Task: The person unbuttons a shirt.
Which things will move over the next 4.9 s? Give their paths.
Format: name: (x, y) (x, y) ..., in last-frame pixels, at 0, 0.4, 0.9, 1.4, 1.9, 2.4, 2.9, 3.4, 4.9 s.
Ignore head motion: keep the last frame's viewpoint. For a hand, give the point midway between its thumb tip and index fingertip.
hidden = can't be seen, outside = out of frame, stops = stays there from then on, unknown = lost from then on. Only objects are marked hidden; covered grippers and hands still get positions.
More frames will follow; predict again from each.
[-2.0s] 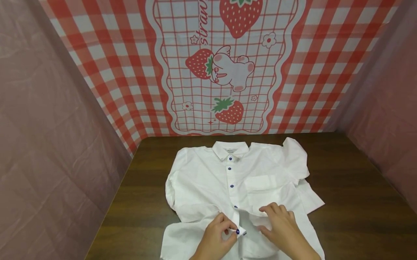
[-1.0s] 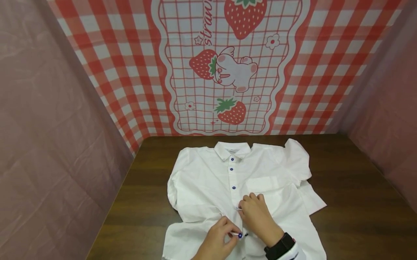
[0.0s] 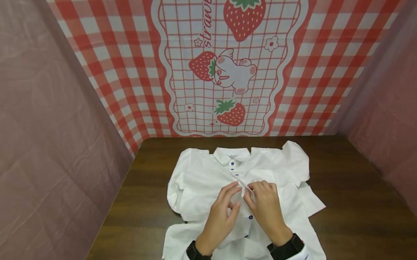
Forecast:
left hand: (244, 194) (246, 193) (246, 200) (245, 201) (245, 204) (245, 207) (246, 208) (245, 209) (241, 221)
right hand: (252, 188) (252, 194) (250, 200) (248, 201) (248, 201) (249, 203) (249, 203) (253, 200) (267, 212)

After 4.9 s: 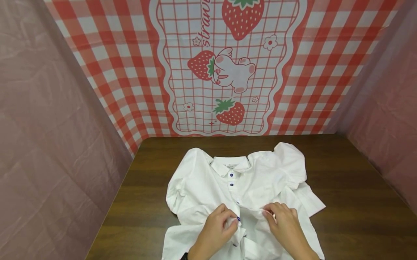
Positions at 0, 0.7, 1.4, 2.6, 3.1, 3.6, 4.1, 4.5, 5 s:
left hand: (240, 220) (244, 233) (244, 236) (243, 226) (241, 201) (247, 193) (246, 199) (245, 200) (246, 202)
right hand: (266, 212) (266, 221) (240, 211) (246, 202) (251, 189) (252, 191) (250, 198) stops

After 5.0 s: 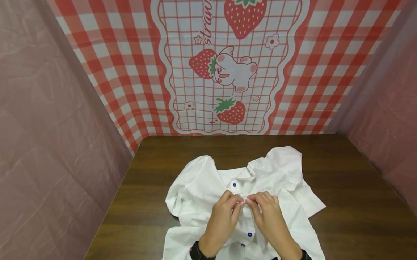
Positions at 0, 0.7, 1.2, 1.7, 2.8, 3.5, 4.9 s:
left hand: (247, 202) (248, 204) (246, 210) (244, 222) (242, 235) (243, 233) (248, 202)
right hand: (249, 200) (252, 198) (255, 200) (265, 216) (244, 212) (244, 209) (253, 202)

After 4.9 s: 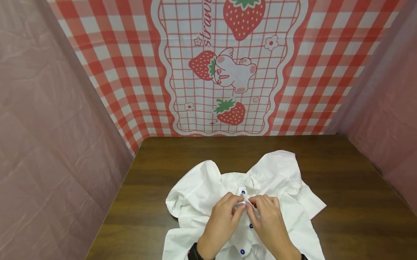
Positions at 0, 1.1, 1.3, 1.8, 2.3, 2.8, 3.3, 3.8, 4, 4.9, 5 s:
left hand: (248, 202) (246, 206) (246, 206) (243, 211) (240, 218) (240, 221) (240, 222) (237, 220) (234, 211) (243, 204) (243, 205)
right hand: (252, 201) (255, 201) (258, 201) (264, 210) (266, 220) (248, 213) (248, 206) (251, 202) stops

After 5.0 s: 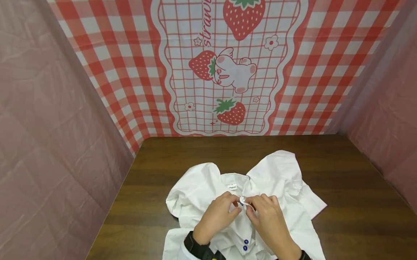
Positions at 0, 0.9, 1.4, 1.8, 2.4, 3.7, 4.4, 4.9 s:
white shirt with blue buttons: (244, 212) (244, 212) (244, 212) (244, 212) (244, 212) (239, 195) stops
left hand: (243, 205) (244, 193) (236, 193) (225, 188) (221, 191) (213, 151) (222, 154) (226, 198)
right hand: (251, 203) (262, 201) (256, 211) (259, 209) (249, 185) (263, 147) (252, 159) (256, 214)

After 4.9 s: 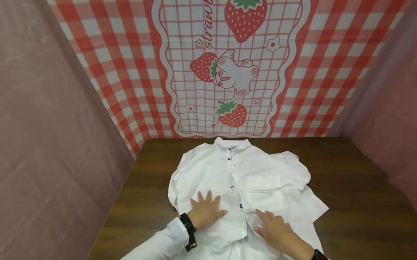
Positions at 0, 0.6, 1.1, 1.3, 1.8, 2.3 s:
left hand: (227, 201) (226, 197) (239, 174) (246, 177) (249, 181) unknown
right hand: (257, 217) (258, 208) (271, 226) (281, 240) unknown

